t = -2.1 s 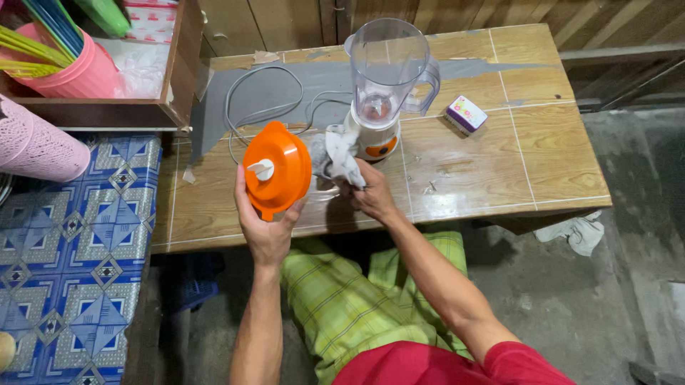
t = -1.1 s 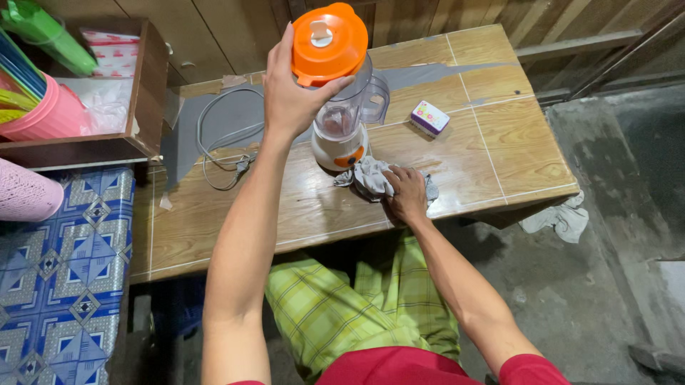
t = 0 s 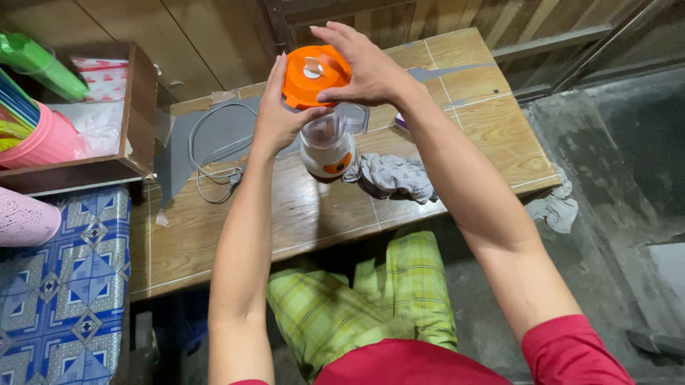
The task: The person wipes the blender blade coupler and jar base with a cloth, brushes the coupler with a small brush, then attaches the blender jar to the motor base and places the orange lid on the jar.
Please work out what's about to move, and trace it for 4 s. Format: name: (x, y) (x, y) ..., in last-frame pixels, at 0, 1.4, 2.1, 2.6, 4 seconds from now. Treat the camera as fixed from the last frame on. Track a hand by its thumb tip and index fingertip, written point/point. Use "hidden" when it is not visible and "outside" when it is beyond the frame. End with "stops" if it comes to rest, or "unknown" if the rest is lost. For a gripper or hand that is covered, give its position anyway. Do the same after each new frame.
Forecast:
grey patterned cloth: (394, 178) (385, 175) (352, 68) (313, 116) (396, 181)
left hand: (326, 113)/(282, 56) (343, 118)/(269, 66) (340, 115)/(279, 71) (324, 99)/(274, 69) (332, 143)/(291, 117)
right hand: (328, 101)/(320, 31) (387, 162)/(411, 133) (376, 92)/(363, 48) (320, 166)/(305, 137) (365, 98)/(365, 71)

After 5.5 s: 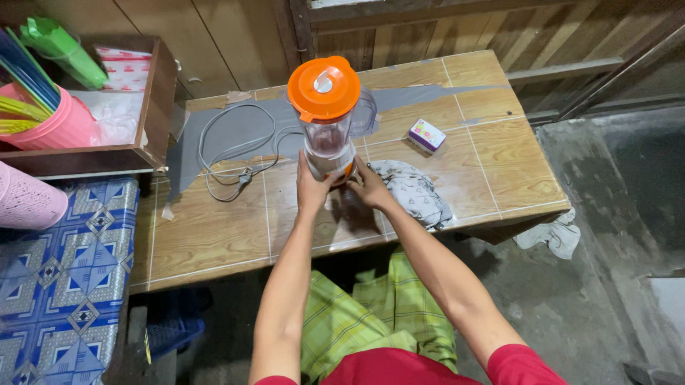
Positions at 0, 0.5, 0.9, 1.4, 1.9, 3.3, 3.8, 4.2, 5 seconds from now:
orange blender lid: (323, 89) (323, 88) (318, 89) (315, 89) (316, 89) (393, 175) (348, 209) (327, 210) (339, 199)
grey patterned cloth: (413, 192) (413, 192) (413, 192) (413, 192) (413, 192) (413, 192) (413, 192) (407, 187) (365, 200)
left hand: (343, 168)/(298, 142) (331, 135)/(267, 82) (337, 125)/(278, 62) (342, 127)/(265, 64) (341, 126)/(271, 71) (343, 197)/(336, 175) (325, 205)/(335, 198) (326, 218)/(321, 206) (340, 211)/(328, 198)
right hand: (341, 176)/(350, 140) (345, 123)/(352, 38) (327, 131)/(320, 52) (317, 123)/(315, 60) (324, 133)/(311, 50) (442, 179)/(379, 151) (385, 188)/(342, 195) (403, 192)/(419, 182) (384, 219)/(371, 199)

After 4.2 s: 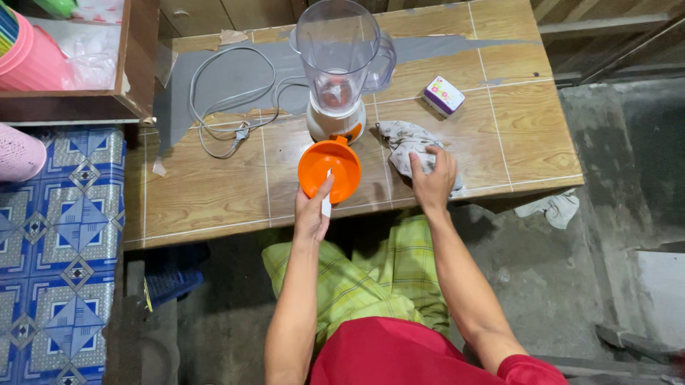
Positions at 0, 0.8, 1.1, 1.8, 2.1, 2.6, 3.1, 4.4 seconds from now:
orange blender lid: (329, 171) (341, 160) (343, 159) (358, 175) (344, 169) (355, 182) (347, 176) (243, 166)
grey patterned cloth: (415, 152) (369, 164) (380, 149) (388, 159) (405, 161) (382, 159) (384, 168) (415, 149)
left hand: (327, 180)/(322, 166) (341, 173)/(330, 159) (343, 183)/(335, 155) (351, 188)/(348, 165) (345, 179)/(342, 165) (357, 192)/(349, 176) (347, 183)/(345, 170) (232, 157)/(237, 155)
right hand: (408, 156)/(426, 146) (387, 183)/(375, 161) (385, 190)/(382, 160) (389, 177)/(383, 148) (419, 151)/(418, 139) (392, 171)/(392, 150) (381, 204)/(379, 180) (407, 168)/(420, 142)

